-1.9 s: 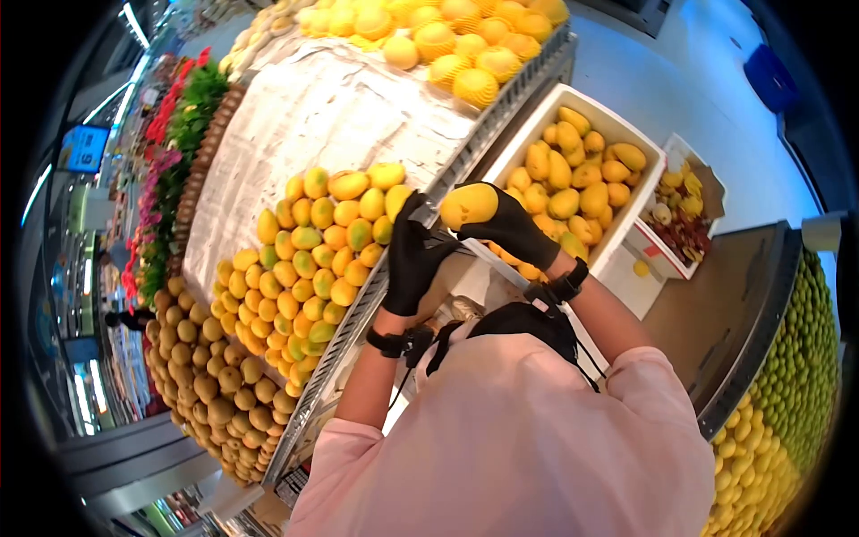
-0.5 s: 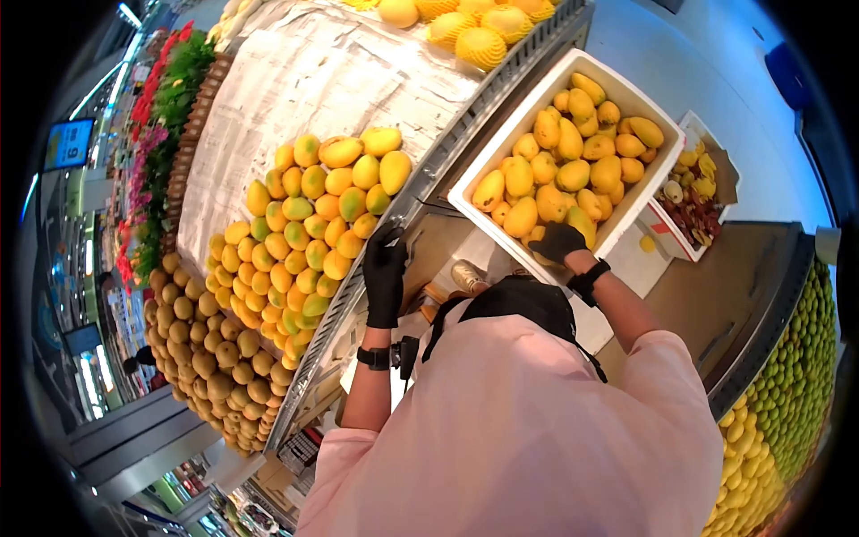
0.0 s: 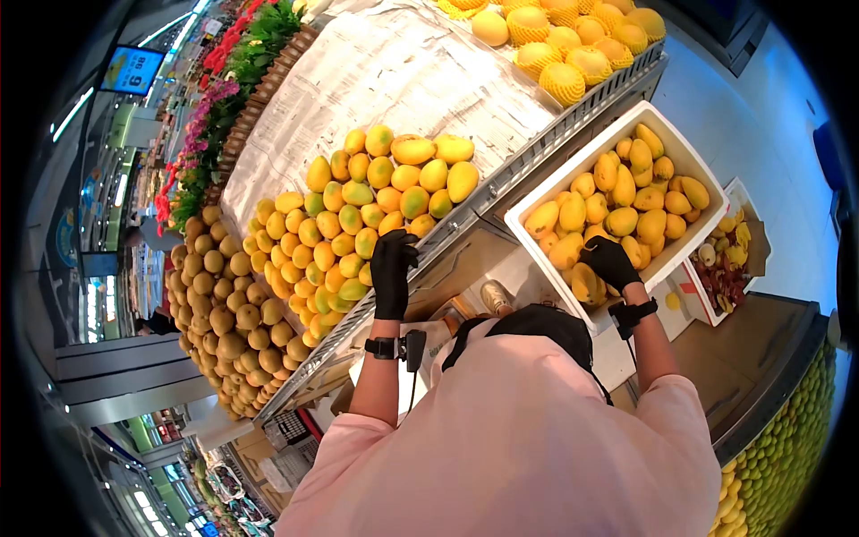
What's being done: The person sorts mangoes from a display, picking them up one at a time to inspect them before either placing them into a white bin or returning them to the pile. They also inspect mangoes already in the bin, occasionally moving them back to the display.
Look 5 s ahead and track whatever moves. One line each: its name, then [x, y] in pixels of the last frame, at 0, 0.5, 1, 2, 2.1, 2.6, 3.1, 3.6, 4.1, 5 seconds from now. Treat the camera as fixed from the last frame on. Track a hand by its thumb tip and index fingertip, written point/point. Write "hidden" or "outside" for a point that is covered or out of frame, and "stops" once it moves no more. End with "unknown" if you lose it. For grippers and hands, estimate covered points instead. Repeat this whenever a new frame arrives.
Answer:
yellow mango with brown speckles: [413, 149] [413, 149] [413, 149] [413, 149] [411, 149] [415, 151] [414, 150] [424, 150] [400, 137] [345, 201]
left hand: [395, 240]/[403, 234] [345, 263]/[342, 251] [315, 279]/[305, 267] [313, 266]/[312, 262] [314, 268]/[315, 264] [303, 274]/[312, 268] [308, 273]/[312, 268] [316, 274]/[312, 267] [317, 260]/[316, 253] [337, 229]/[320, 208]
right hand: [583, 253]/[589, 250] [569, 234]/[573, 227] [508, 227]/[514, 224] [406, 155]/[410, 126] [397, 154]/[401, 126] [409, 166]/[400, 137] [408, 165]/[399, 142] [411, 162]/[409, 142] [385, 141]/[383, 137] [325, 220]/[333, 185]

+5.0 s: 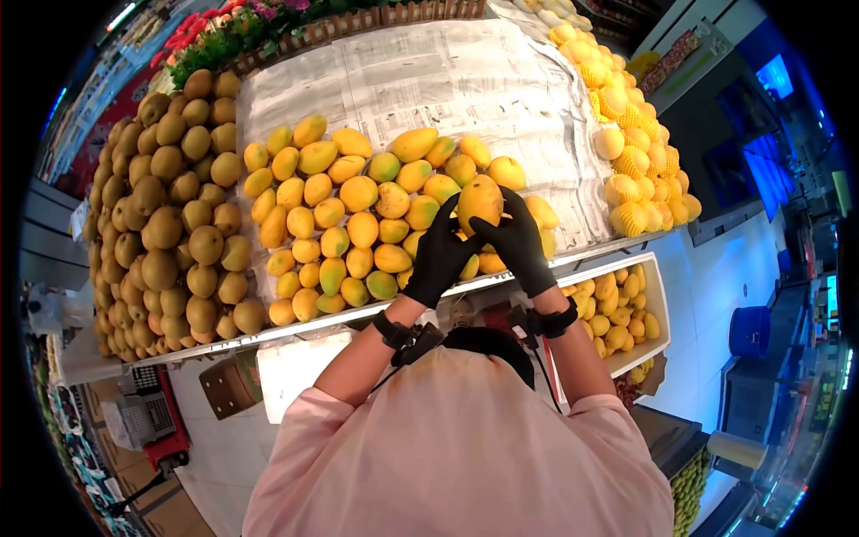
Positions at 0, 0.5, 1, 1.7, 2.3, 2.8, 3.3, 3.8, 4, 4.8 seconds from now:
yellow mango with brown speckles: [479, 207] [436, 235] [439, 272] [522, 261] [614, 352] [633, 366] [632, 319] [626, 307] [624, 308] hidden
left hand: [485, 236]/[462, 196] [435, 277]/[436, 245] [414, 268]/[440, 268] [411, 245]/[440, 269] [457, 241]/[455, 253] [499, 248]/[496, 258] [499, 242]/[498, 256] [492, 243]/[495, 253] [486, 242]/[491, 255] [424, 254]/[425, 272]
right hand: [479, 220]/[496, 189] [479, 252]/[482, 219] [448, 296]/[437, 239] [532, 278]/[521, 259] [606, 360]/[605, 351] [638, 366]/[630, 362] [644, 320]/[629, 313] [639, 307]/[626, 303] [636, 310]/[623, 305] [612, 256]/[607, 260]

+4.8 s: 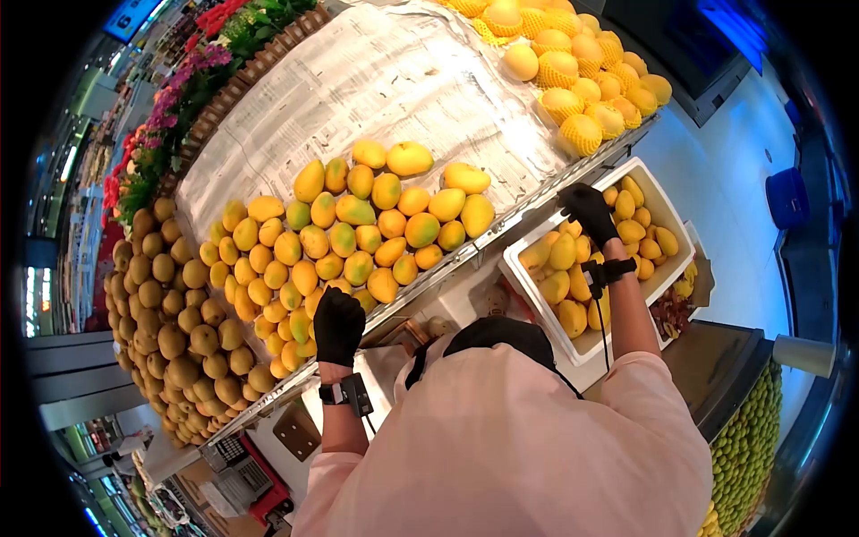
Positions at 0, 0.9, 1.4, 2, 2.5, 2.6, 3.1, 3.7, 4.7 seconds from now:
yellow mango: [466, 179] [455, 176] [468, 156] [444, 187] [402, 220] [394, 225] [384, 232] [340, 244] [351, 310]
left hand: [331, 291]/[336, 308] [329, 330]/[330, 340] [313, 322]/[324, 333] [324, 288]/[332, 291] [398, 246]/[375, 215] [388, 245]/[374, 220] [372, 255]/[365, 232] [348, 265]/[345, 248] [365, 334]/[338, 284]
right hand: [562, 192]/[560, 197] [463, 192]/[455, 169] [467, 169]/[467, 145] [443, 215]/[426, 189] [403, 235]/[406, 202] [405, 234]/[404, 206] [399, 251]/[389, 222] [364, 263]/[357, 230] [349, 329]/[349, 278]

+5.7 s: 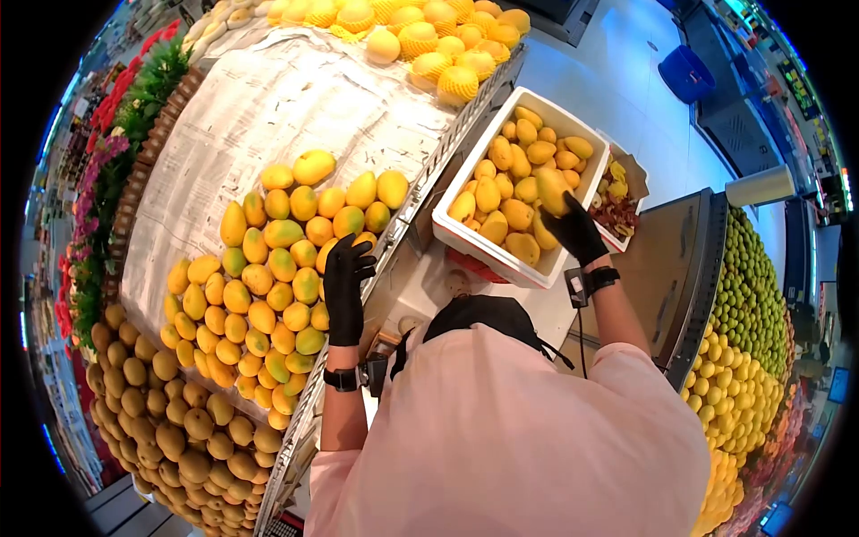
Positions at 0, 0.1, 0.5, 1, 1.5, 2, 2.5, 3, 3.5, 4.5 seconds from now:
yellow mango: [553, 191] [575, 185] [589, 175] [530, 173] [520, 176] hidden hidden hidden hidden hidden
greenish-yellow mango with dark marks: [314, 166] [314, 166] [314, 166] [314, 166] [314, 166] [314, 166] [314, 166] [314, 166] [310, 166] [293, 153]
left hand: [350, 255]/[354, 237] [360, 247]/[365, 231] [384, 234]/[388, 221] [381, 242]/[385, 235] [369, 253]/[375, 241] [322, 281]/[337, 298] [275, 329]/[291, 344] [261, 346]/[269, 344] [262, 356]/[270, 359] [259, 337]/[264, 335]
right hand: [557, 204]/[545, 196] [583, 193]/[568, 188] [586, 184]/[581, 178] [529, 169]/[525, 173] [514, 177]/[520, 180] [515, 170]/[514, 173] [465, 184]/[463, 188] [403, 170]/[399, 165] [319, 171]/[300, 148] [280, 156]/[280, 152]

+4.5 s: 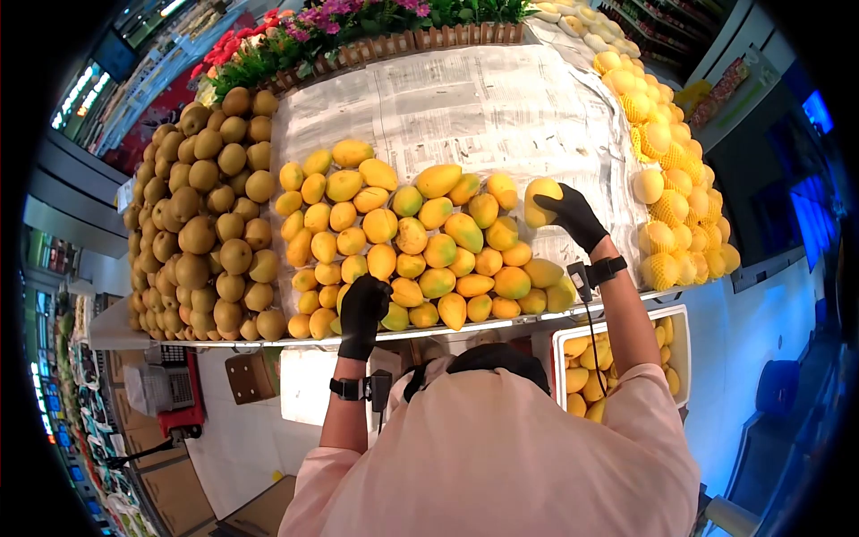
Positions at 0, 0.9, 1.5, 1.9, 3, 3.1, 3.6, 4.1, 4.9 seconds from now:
greenish-yellow mango with dark marks: [542, 201] [450, 242] [465, 262] [457, 257] [504, 345] [524, 351] [588, 374] [631, 405] [671, 351]
left hand: [378, 287]/[383, 290] [443, 276]/[442, 243] [442, 278]/[425, 228] [442, 289]/[442, 261] [412, 328]/[421, 306] [407, 326]/[416, 304] [456, 332]/[465, 310] [492, 348]/[503, 330] [485, 374]/[491, 357]
right hand: [541, 200]/[537, 190] [486, 250]/[477, 239] [478, 272]/[473, 232] [459, 290]/[473, 237] [497, 365]/[519, 333] [516, 368]/[534, 340] [580, 390]/[588, 372] [620, 408]/[624, 401] [663, 352]/[668, 344]

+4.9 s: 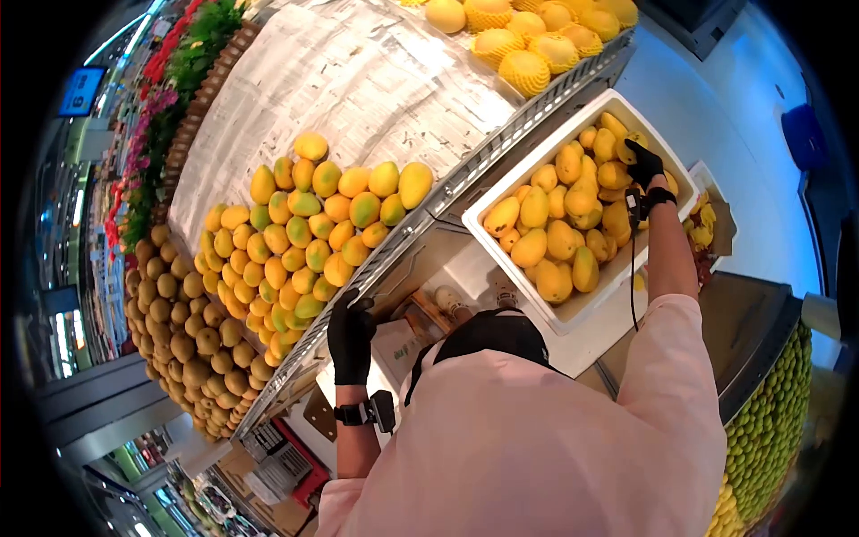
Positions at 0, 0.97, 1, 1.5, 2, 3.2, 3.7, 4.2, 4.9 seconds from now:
left hand: [362, 312]/[359, 294] [360, 305]/[360, 286] [361, 303]/[362, 285] [364, 286]/[373, 280] [337, 299]/[340, 301] [278, 346]/[278, 339] [269, 364]/[272, 360] [272, 348]/[275, 356] [265, 334]/[264, 332]
right hand: [624, 155]/[626, 143] [647, 190]/[642, 184] [647, 194]/[642, 188] [618, 256]/[613, 250] [601, 269]/[598, 261] [464, 294]/[468, 275] [430, 271]/[428, 259] [418, 220]/[417, 214] [324, 139]/[329, 134]

